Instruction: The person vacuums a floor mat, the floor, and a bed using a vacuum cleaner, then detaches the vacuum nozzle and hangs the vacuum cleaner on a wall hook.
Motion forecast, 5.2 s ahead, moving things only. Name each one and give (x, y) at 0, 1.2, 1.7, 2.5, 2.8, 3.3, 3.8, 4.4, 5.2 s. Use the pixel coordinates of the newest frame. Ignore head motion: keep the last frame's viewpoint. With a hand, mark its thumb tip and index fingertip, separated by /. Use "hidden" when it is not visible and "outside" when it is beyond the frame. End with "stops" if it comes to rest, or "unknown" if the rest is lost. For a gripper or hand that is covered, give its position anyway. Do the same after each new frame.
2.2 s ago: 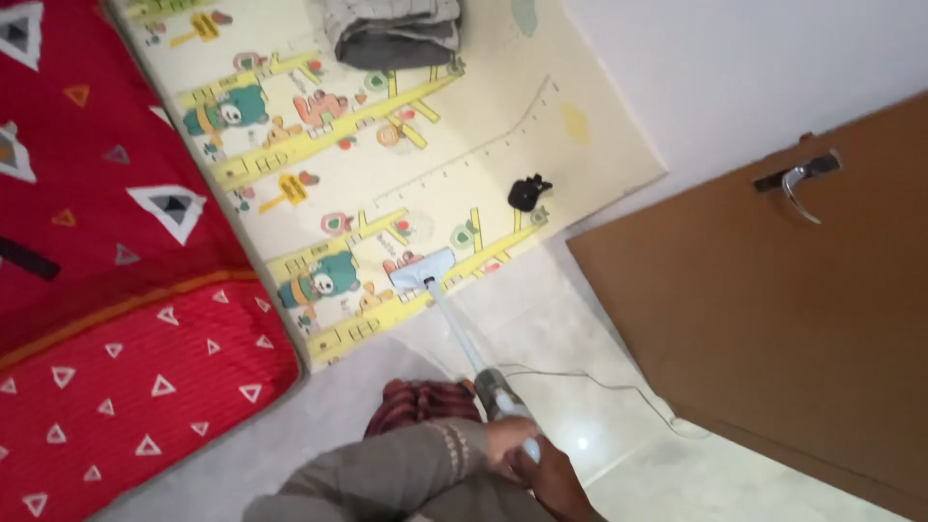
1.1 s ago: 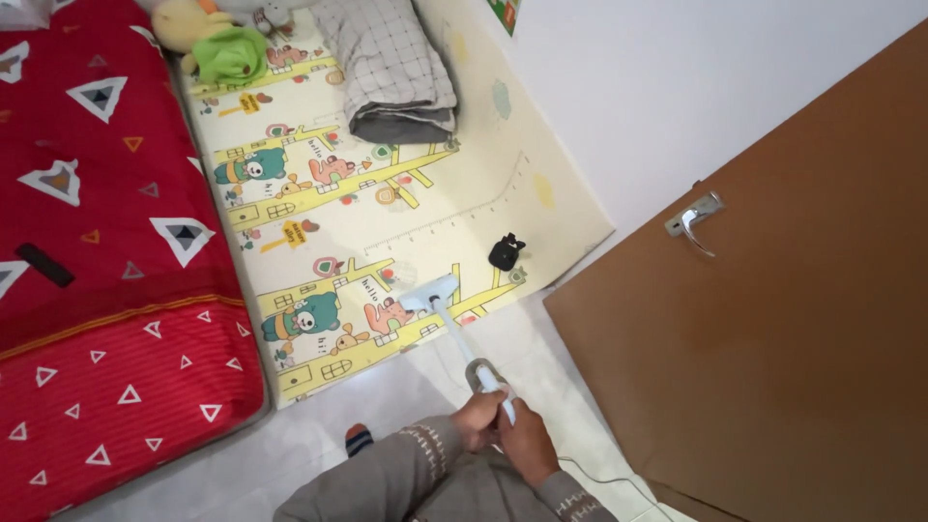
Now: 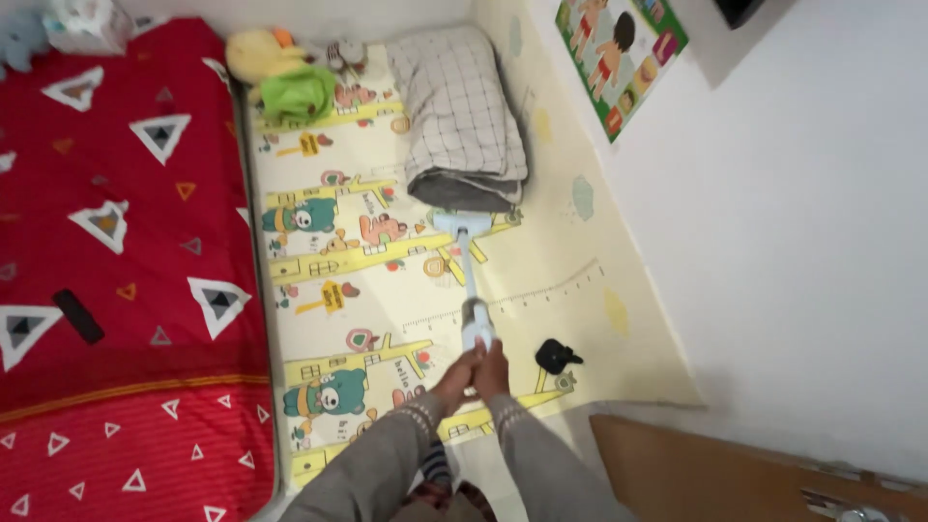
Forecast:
light blue stick vacuum cleaner: (473, 302) outside outside (565, 350) (563, 290) (590, 325) (587, 336) (571, 351) (577, 388)
small black pouch: (555, 357) (555, 357) (555, 357) (555, 357) (555, 357) (555, 357) (555, 357) (529, 369) hidden
left hand: (478, 350)/(485, 353) outside outside (603, 442)/(591, 416) (586, 354)/(572, 333) (566, 421)/(571, 419) (575, 376)/(557, 355) (530, 385)/(533, 380) (568, 474)/(565, 464)
right hand: (481, 338)/(485, 345) outside outside (597, 406)/(591, 411) (584, 326)/(592, 338) (610, 383)/(618, 389) (614, 407)/(623, 410) (615, 434)/(626, 433) (608, 491)/(620, 483)

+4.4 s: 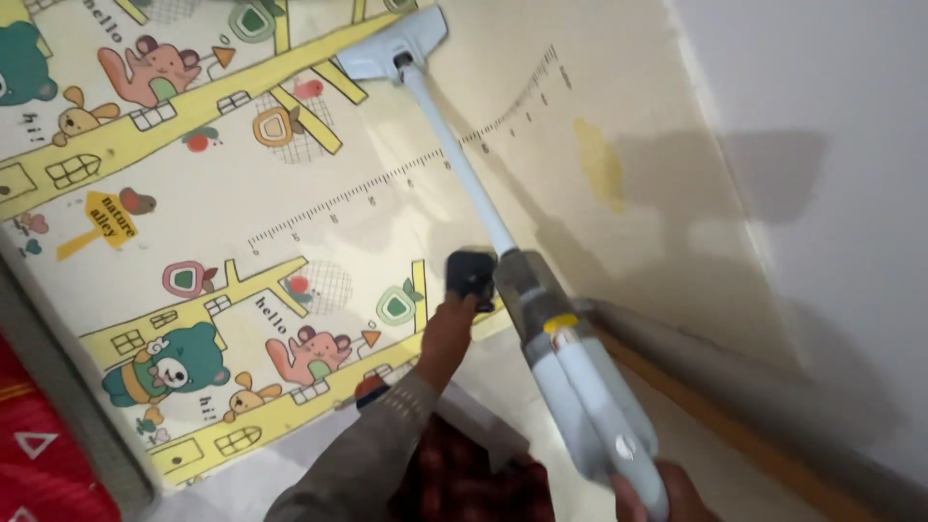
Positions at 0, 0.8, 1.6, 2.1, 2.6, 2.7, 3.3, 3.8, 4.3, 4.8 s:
light blue stick vacuum cleaner: (519, 276) (538, 343) outside outside outside outside outside outside outside (477, 238)
small black pouch: (470, 276) hidden (559, 397) stops
left hand: (465, 316)/(471, 304) (542, 419)/(538, 401) outside outside outside outside outside outside outside (572, 338)/(495, 258)
right hand: (616, 462)/(639, 450) outside/(625, 519) outside outside outside outside outside outside outside (545, 452)/(555, 401)

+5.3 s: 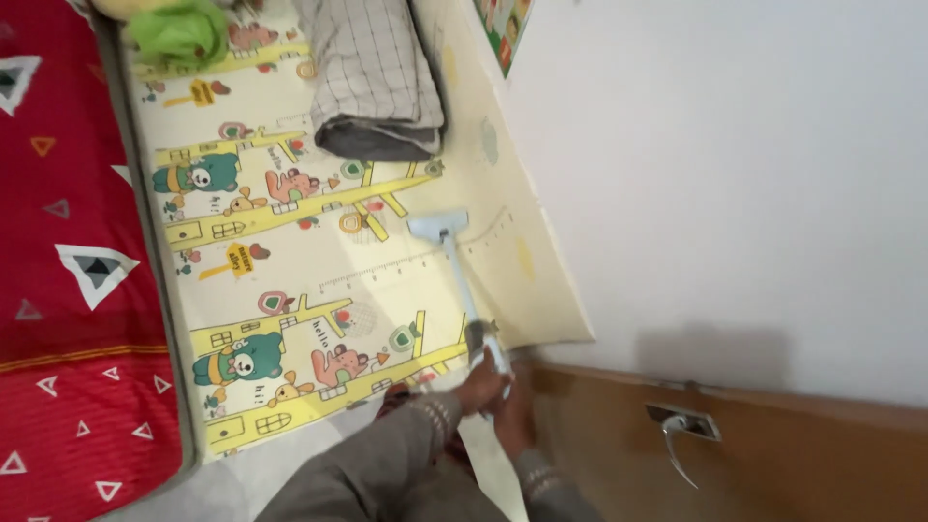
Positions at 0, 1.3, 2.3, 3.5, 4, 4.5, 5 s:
light blue stick vacuum cleaner: (474, 325) (415, 502) (131, 181) (97, 117) (81, 230) (141, 226) (90, 144)
left hand: (511, 376)/(481, 345) outside (206, 243)/(199, 225) (129, 188)/(107, 161) (120, 314)/(99, 282) (204, 277)/(199, 289) (154, 196)/(144, 187)
right hand: (495, 392)/(503, 376) outside (169, 209)/(192, 225) (116, 158)/(137, 177) (98, 278)/(124, 284) (114, 272)/(127, 273) (84, 177)/(90, 189)

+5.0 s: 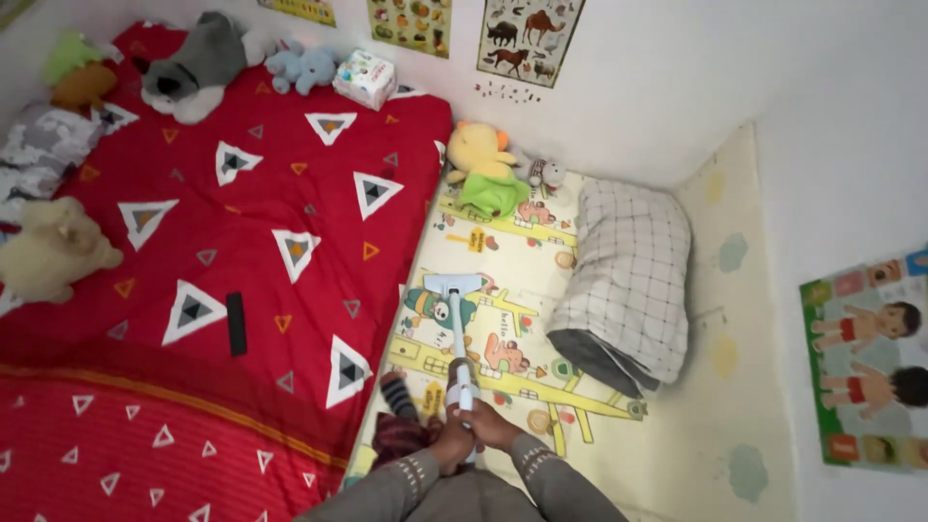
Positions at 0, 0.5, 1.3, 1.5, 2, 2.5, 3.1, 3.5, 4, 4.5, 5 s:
light blue stick vacuum cleaner: (460, 362) (442, 234) (421, 262) (414, 310) (402, 421) outside outside outside outside outside outside
left hand: (478, 428)/(468, 405) (455, 285)/(442, 271) (420, 327)/(414, 312) (426, 378)/(421, 363) (424, 505)/(402, 481) outside outside outside outside outside outside
right hand: (454, 408)/(447, 411) (438, 268)/(434, 269) (404, 305)/(403, 309) (406, 359)/(404, 358) (395, 479)/(420, 441) outside outside outside outside outside outside

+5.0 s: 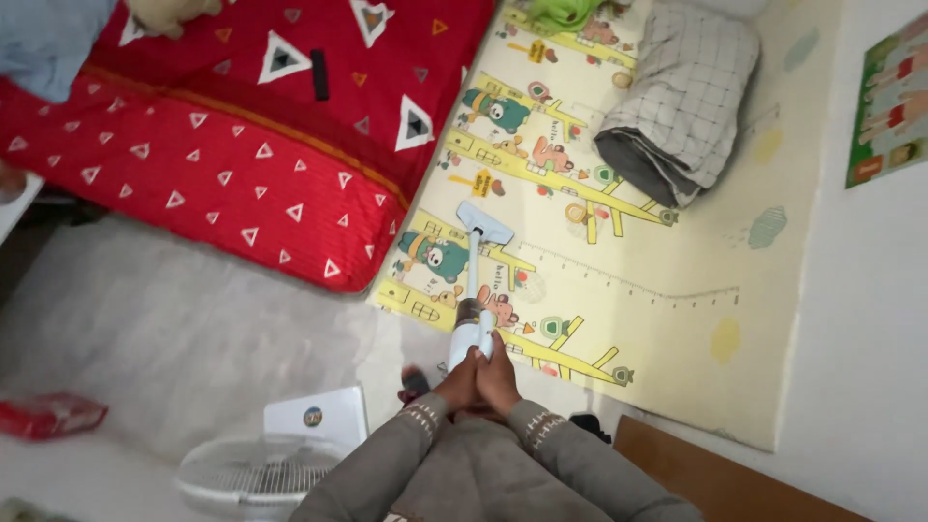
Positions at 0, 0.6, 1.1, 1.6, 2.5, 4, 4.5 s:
light blue stick vacuum cleaner: (471, 303) (501, 184) (482, 254) (478, 413) (488, 482) (322, 410) (378, 403)
left hand: (496, 381)/(485, 354) (509, 256)/(503, 220) (487, 346)/(480, 304) (523, 512)/(528, 494) outside (408, 410)/(362, 403) (460, 408)/(412, 404)
right hand: (478, 350)/(496, 330) (503, 216)/(508, 209) (479, 306)/(498, 282) (506, 475)/(515, 438) (574, 504)/(563, 516) (361, 418)/(351, 390) (436, 407)/(411, 380)

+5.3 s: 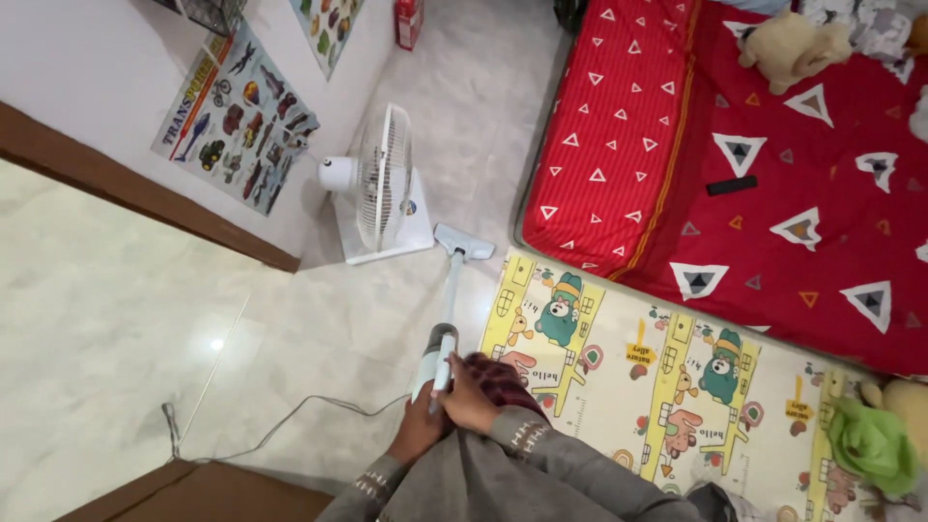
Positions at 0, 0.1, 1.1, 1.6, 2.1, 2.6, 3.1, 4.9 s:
light blue stick vacuum cleaner: (445, 328) (449, 328) (543, 144) (562, 73) outside outside (553, 58) outside
left hand: (443, 396)/(445, 383) (450, 396)/(447, 372) (547, 185)/(535, 170) (571, 129)/(561, 118) (585, 46)/(576, 35) (577, 53)/(561, 45) (578, 118)/(567, 106) (524, 36)/(516, 23)
right hand: (435, 393)/(454, 352) (441, 388)/(461, 348) (550, 208)/(553, 182) (582, 131)/(581, 105) (590, 32)/(597, 16) (589, 40)/(589, 21) (573, 127)/(563, 104) (530, 21)/(532, 2)

